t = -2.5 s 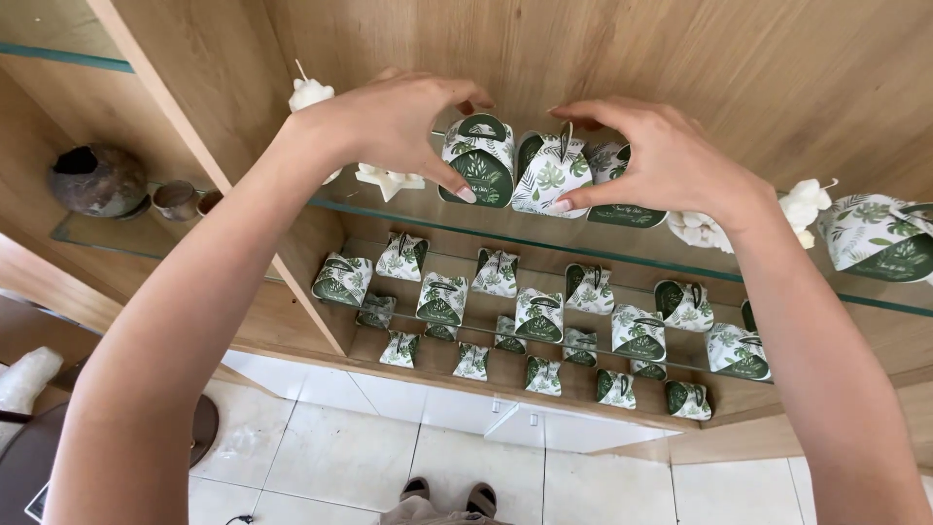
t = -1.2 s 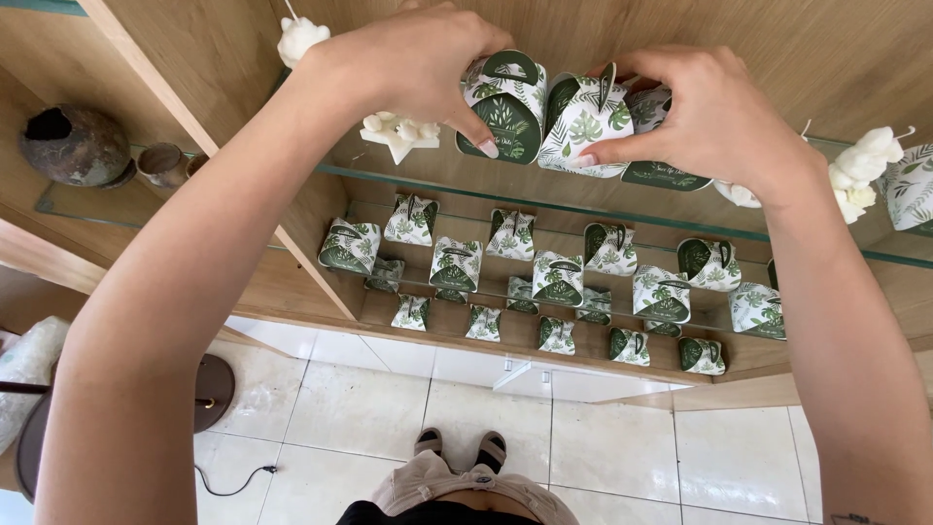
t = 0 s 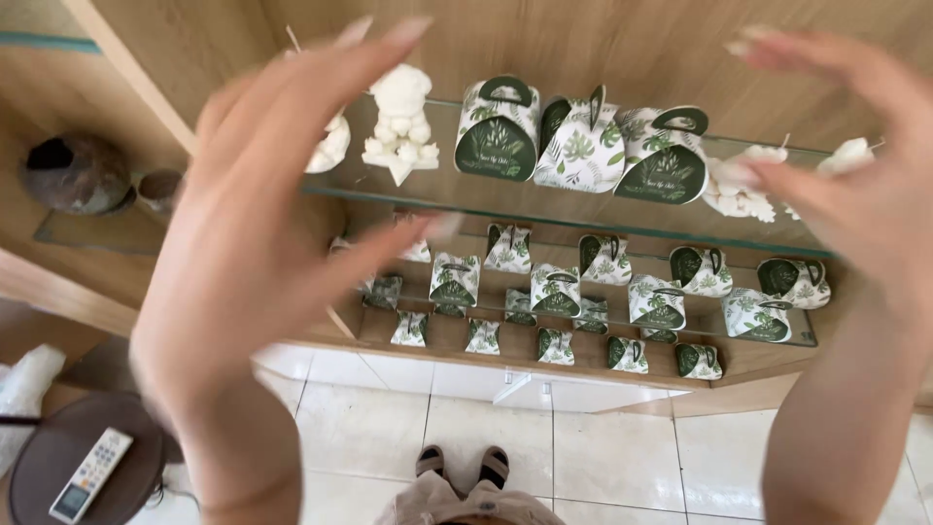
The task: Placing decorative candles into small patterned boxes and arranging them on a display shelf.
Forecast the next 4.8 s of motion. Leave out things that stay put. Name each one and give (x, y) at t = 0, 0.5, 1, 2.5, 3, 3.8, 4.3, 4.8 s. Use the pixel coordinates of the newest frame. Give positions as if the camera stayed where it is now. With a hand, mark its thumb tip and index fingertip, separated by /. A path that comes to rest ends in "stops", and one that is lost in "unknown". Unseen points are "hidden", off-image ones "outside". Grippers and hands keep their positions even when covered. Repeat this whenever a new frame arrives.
left hand: (435, 222)/(391, 44) (335, 367)/(320, 330) outside unknown
right hand: (728, 164)/(774, 48) (799, 482)/(749, 462) outside outside outside outside (815, 372)/(908, 277) (597, 207)/(609, 69)

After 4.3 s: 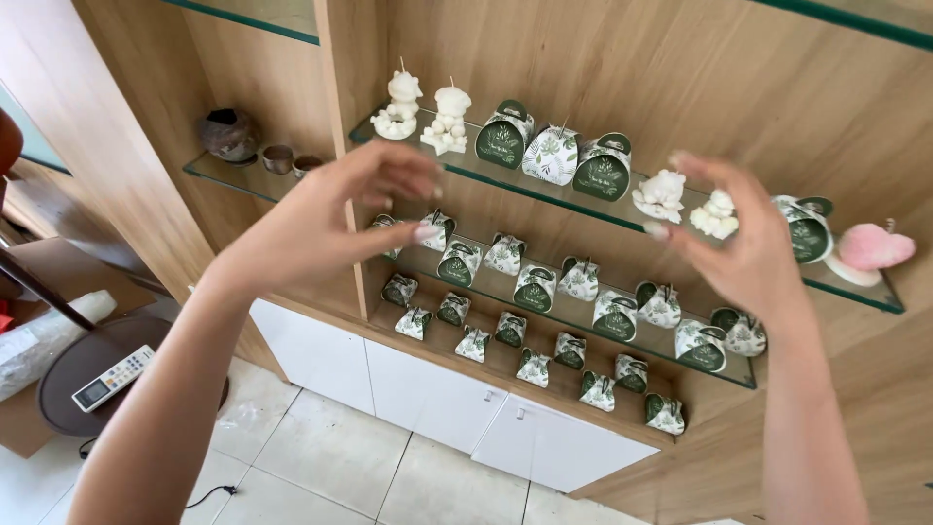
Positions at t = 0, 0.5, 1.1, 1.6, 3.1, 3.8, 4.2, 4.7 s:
left hand: (425, 237)/(434, 167) (506, 132)/(524, 71) (499, 149)/(521, 112) (495, 148)/(512, 120) (505, 138)/(525, 82) (277, 390)/(276, 355) outside outside
right hand: (658, 236)/(685, 159) (558, 162)/(576, 91) (551, 166)/(561, 126) (551, 170)/(560, 126) (583, 138)/(593, 77) (856, 463)/(820, 454) outside outside

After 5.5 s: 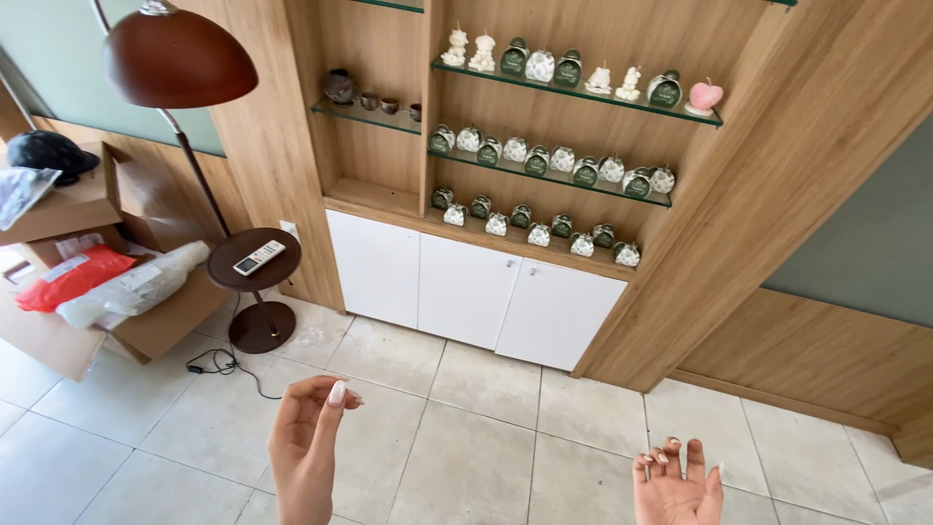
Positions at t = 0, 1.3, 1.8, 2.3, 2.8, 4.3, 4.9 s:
left hand: (337, 393)/(341, 385) (211, 374)/(223, 374) (237, 381)/(248, 378) (356, 389)/(362, 384) (550, 339)/(551, 341) (660, 320)/(641, 294) (591, 304)/(570, 281)
right hand: (718, 468)/(692, 444) (669, 515)/(643, 478) (687, 519)/(664, 483) outside/(745, 498) outside (891, 373)/(859, 366) (780, 323)/(753, 309)

